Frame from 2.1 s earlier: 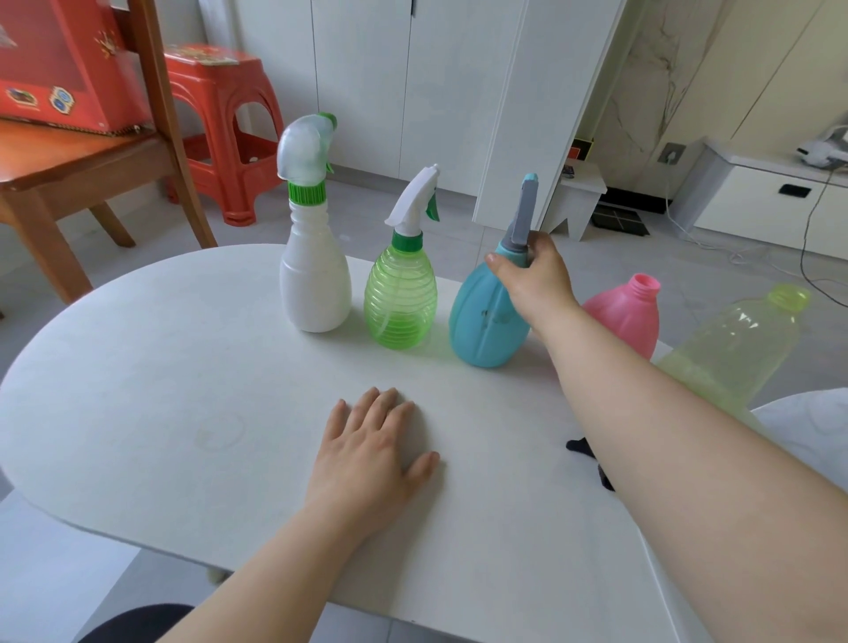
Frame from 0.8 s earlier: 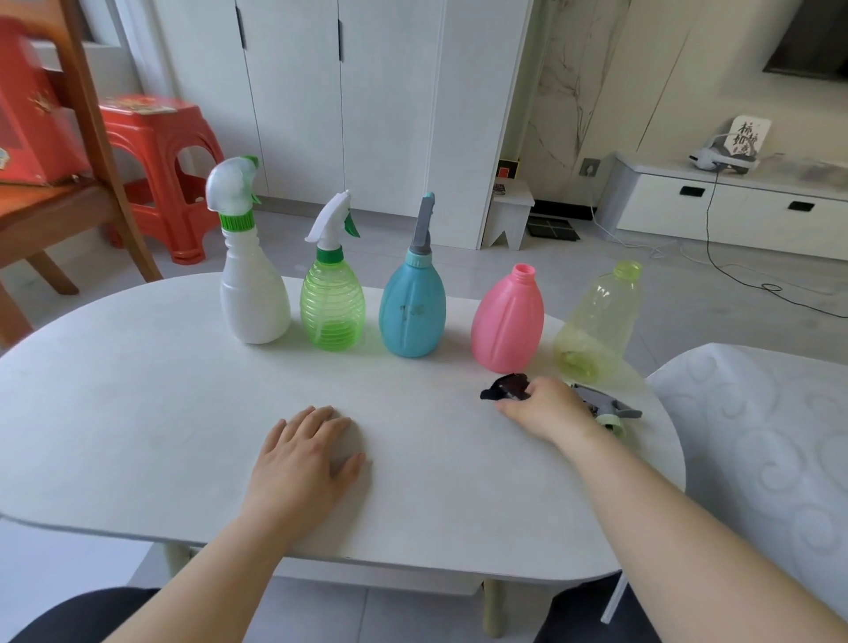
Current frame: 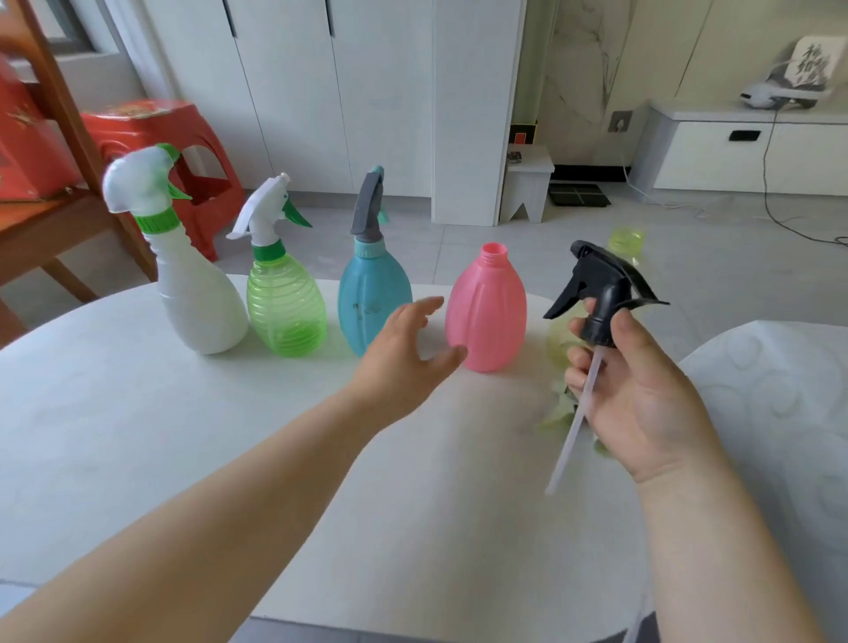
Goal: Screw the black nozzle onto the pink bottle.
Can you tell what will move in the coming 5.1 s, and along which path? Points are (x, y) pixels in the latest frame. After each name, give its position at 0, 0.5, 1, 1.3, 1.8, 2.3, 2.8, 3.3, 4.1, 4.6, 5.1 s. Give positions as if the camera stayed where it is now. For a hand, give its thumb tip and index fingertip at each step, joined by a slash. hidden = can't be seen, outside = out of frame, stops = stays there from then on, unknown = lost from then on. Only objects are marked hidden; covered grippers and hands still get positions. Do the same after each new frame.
pink bottle: (486, 312) (490, 308) (470, 324) (334, 396) (240, 428) (262, 419) (260, 421) (279, 419) (288, 418) (304, 418) (302, 420)
black spray nozzle: (604, 289) (628, 303) (599, 308) (569, 295) (449, 163) (305, 232) (242, 294) (256, 300) (272, 301) (288, 305) (313, 304)
left hand: (462, 345)/(442, 295) (513, 332)/(458, 265) (493, 358)/(448, 277) (348, 443)/(331, 335) (257, 477)/(249, 361) (278, 469)/(257, 357) (281, 464)/(247, 362) (308, 453)/(258, 358) (305, 456)/(258, 367) (304, 465)/(299, 359) (317, 462)/(293, 356)
right hand: (610, 318)/(585, 309) (621, 332)/(607, 319) (588, 339)/(577, 331) (552, 316)/(543, 309) (451, 177)/(429, 176) (290, 269)/(276, 254) (235, 340)/(215, 321) (219, 352)/(237, 330) (259, 359)/(256, 326) (276, 372)/(258, 346) (291, 375)/(284, 341)

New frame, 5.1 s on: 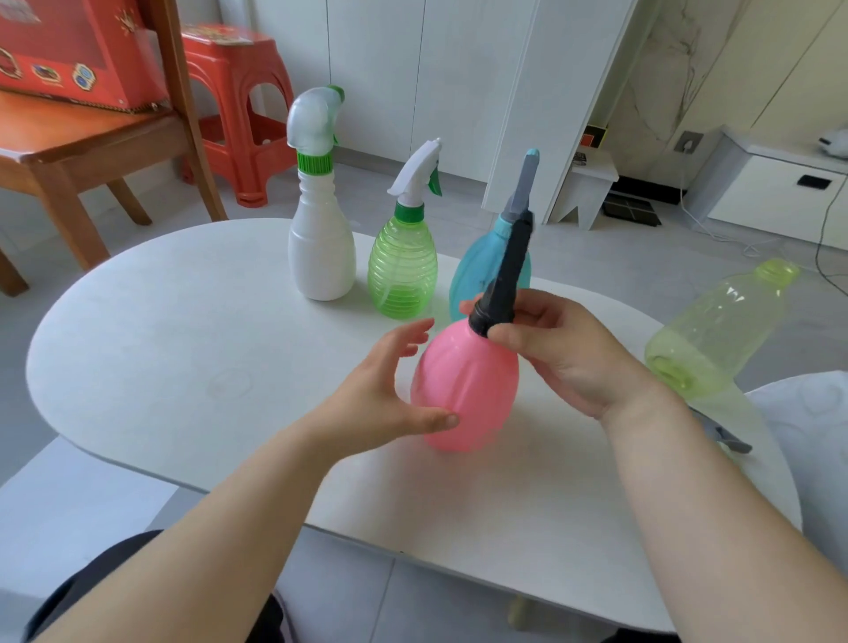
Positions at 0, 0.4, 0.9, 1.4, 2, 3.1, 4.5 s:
black spray nozzle: (504, 278) (497, 272) (505, 274) (501, 280) (503, 274) (504, 272) (524, 282)
left hand: (461, 425)/(440, 322) (503, 426)/(456, 322) (478, 422)/(465, 329) (452, 421)/(452, 318) (477, 429)/(463, 325) (497, 431)/(459, 328) (509, 435)/(474, 330)
right hand: (476, 341)/(471, 309) (457, 326)/(479, 304) (463, 337)/(481, 311) (491, 343)/(474, 311) (461, 330)/(465, 310) (443, 310)/(459, 318) (469, 316)/(488, 313)

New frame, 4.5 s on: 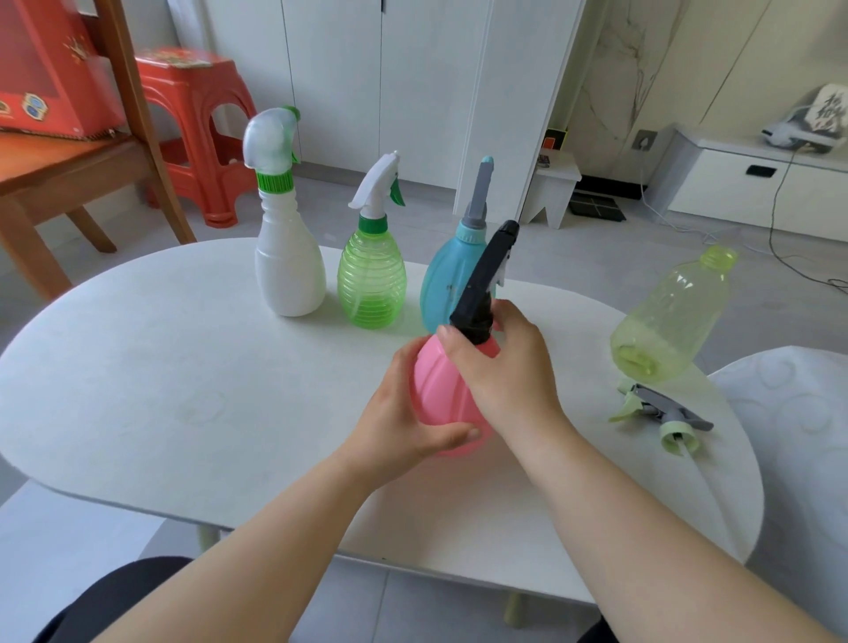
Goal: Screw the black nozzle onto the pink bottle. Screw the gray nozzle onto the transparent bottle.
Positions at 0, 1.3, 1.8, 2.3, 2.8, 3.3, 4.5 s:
pink bottle: (450, 391) (536, 304) stops
black spray nozzle: (482, 284) (570, 217) stops
transparent yellow-green bottle: (672, 318) (672, 318) (672, 318) (672, 318) (672, 318) (672, 318) (725, 337)
gray and light green spray nozzle: (665, 412) (665, 412) (665, 412) (695, 428) (701, 416) (819, 390) outside
left hand: (481, 432)/(441, 333) (453, 429)/(433, 366) (453, 429)/(433, 369) (451, 445)/(437, 388) (450, 447)/(436, 391) (451, 459)/(447, 421) (727, 343)/(680, 272)
right hand: (433, 320)/(452, 316) (540, 241)/(545, 231) (565, 260)/(590, 240) (678, 404)/(701, 428) (665, 413)/(669, 418) (744, 383)/(726, 380) (785, 379)/(777, 372)

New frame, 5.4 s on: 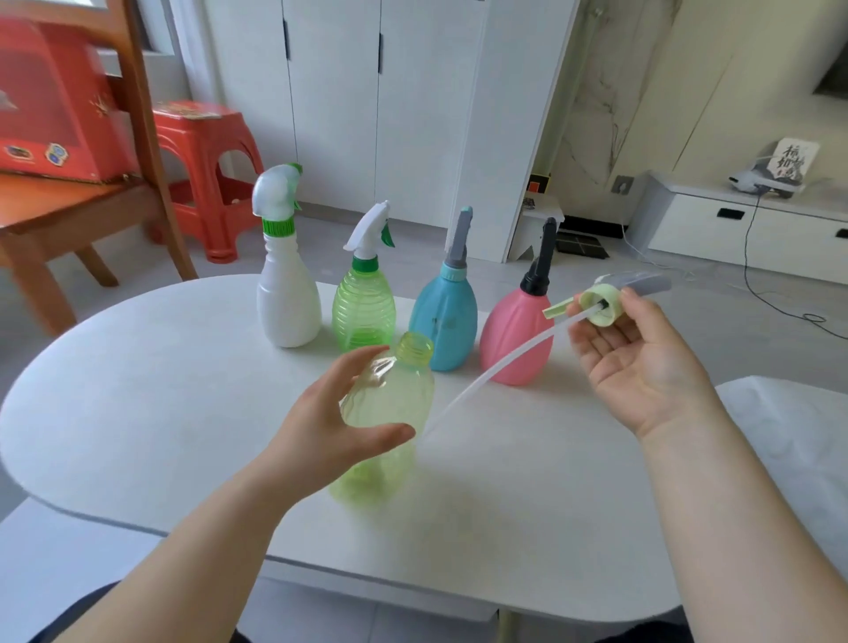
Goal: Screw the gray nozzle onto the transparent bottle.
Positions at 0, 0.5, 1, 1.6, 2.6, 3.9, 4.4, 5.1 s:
transparent yellow-green bottle: (384, 422) (381, 425) (382, 420) (385, 421) (383, 424) (401, 400) (400, 399) (407, 396)
gray and light green spray nozzle: (612, 294) (639, 209) (628, 194) (434, 283) (428, 297) (412, 286) (407, 285) (418, 285)
left hand: (418, 437)/(395, 351) (407, 441)/(392, 349) (407, 436)/(389, 344) (411, 439)/(393, 344) (413, 441)/(385, 365) (428, 440)/(374, 344) (423, 424)/(375, 359) (432, 417)/(378, 347)
right hand: (611, 287)/(600, 290) (644, 202)/(625, 205) (632, 185)/(616, 189) (436, 326)/(427, 298) (408, 361)/(405, 327) (390, 342)/(392, 310) (386, 342)/(387, 308) (389, 338)/(400, 308)

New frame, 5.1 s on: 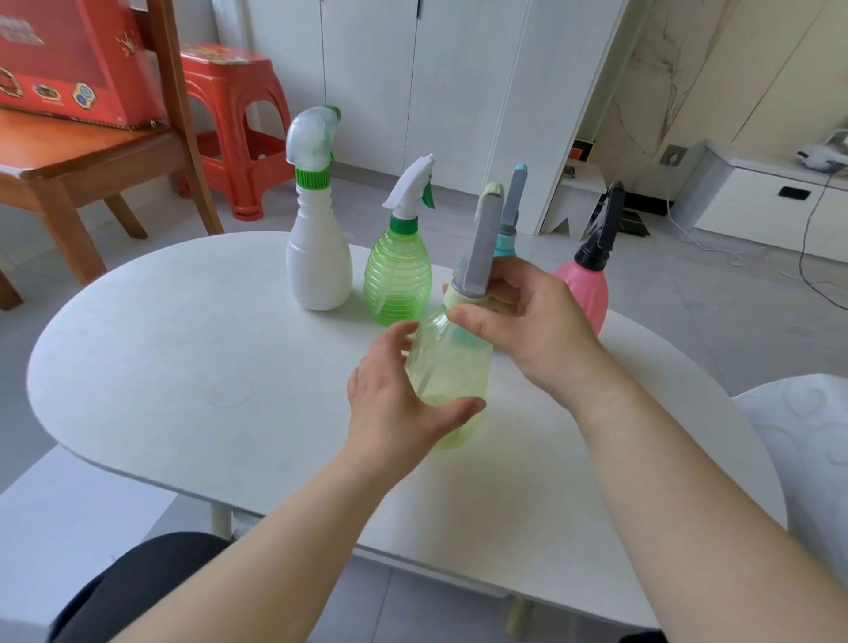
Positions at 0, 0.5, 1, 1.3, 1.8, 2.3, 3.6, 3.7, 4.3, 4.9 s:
transparent yellow-green bottle: (448, 373) (453, 377) (454, 392) (472, 382) (469, 383) (473, 387) (481, 386) stops
gray and light green spray nozzle: (478, 249) (478, 251) (481, 258) (506, 260) (507, 259) (505, 261) (516, 257) stops
left hand: (476, 397)/(420, 317) (476, 402)/(433, 315) (463, 418)/(465, 323) (500, 407)/(449, 318) (485, 411)/(453, 326) (495, 423)/(472, 333) (492, 427)/(476, 337) (495, 433)/(479, 341) (492, 432)/(477, 342) (504, 438)/(478, 344)
right hand: (439, 308)/(455, 275) (448, 318)/(457, 282) (460, 330)/(455, 297) (456, 315)/(489, 288) (458, 314)/(490, 284) (467, 324)/(474, 291) (463, 305)/(498, 289) (471, 308)/(484, 286) (465, 314)/(477, 335) (446, 318)/(437, 313)

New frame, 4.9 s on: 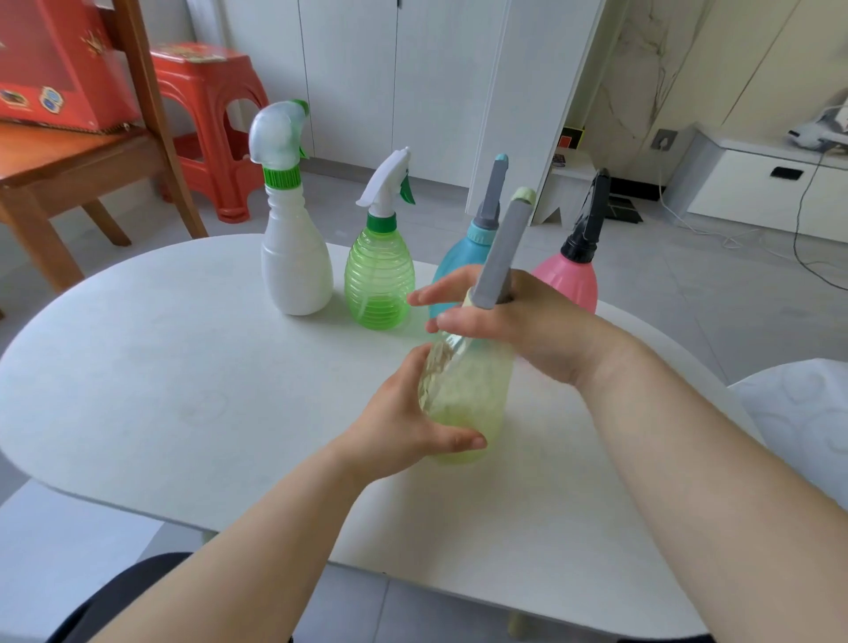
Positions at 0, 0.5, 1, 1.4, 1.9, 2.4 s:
transparent yellow-green bottle: (465, 386) (466, 383) (477, 396) (570, 365) (659, 330) (654, 324)
gray and light green spray nozzle: (498, 252) (502, 252) (519, 260) (644, 224) (721, 217) (719, 214)
left hand: (490, 445)/(462, 346) (495, 428)/(447, 343) (476, 447)/(456, 360) (455, 417)/(435, 363) (445, 412)/(436, 374) (445, 407)/(437, 374)
right hand: (423, 322)/(412, 317) (452, 285)/(455, 306) (446, 320)/(467, 281) (580, 274)/(609, 262) (677, 250)/(696, 244) (660, 252)/(691, 242)

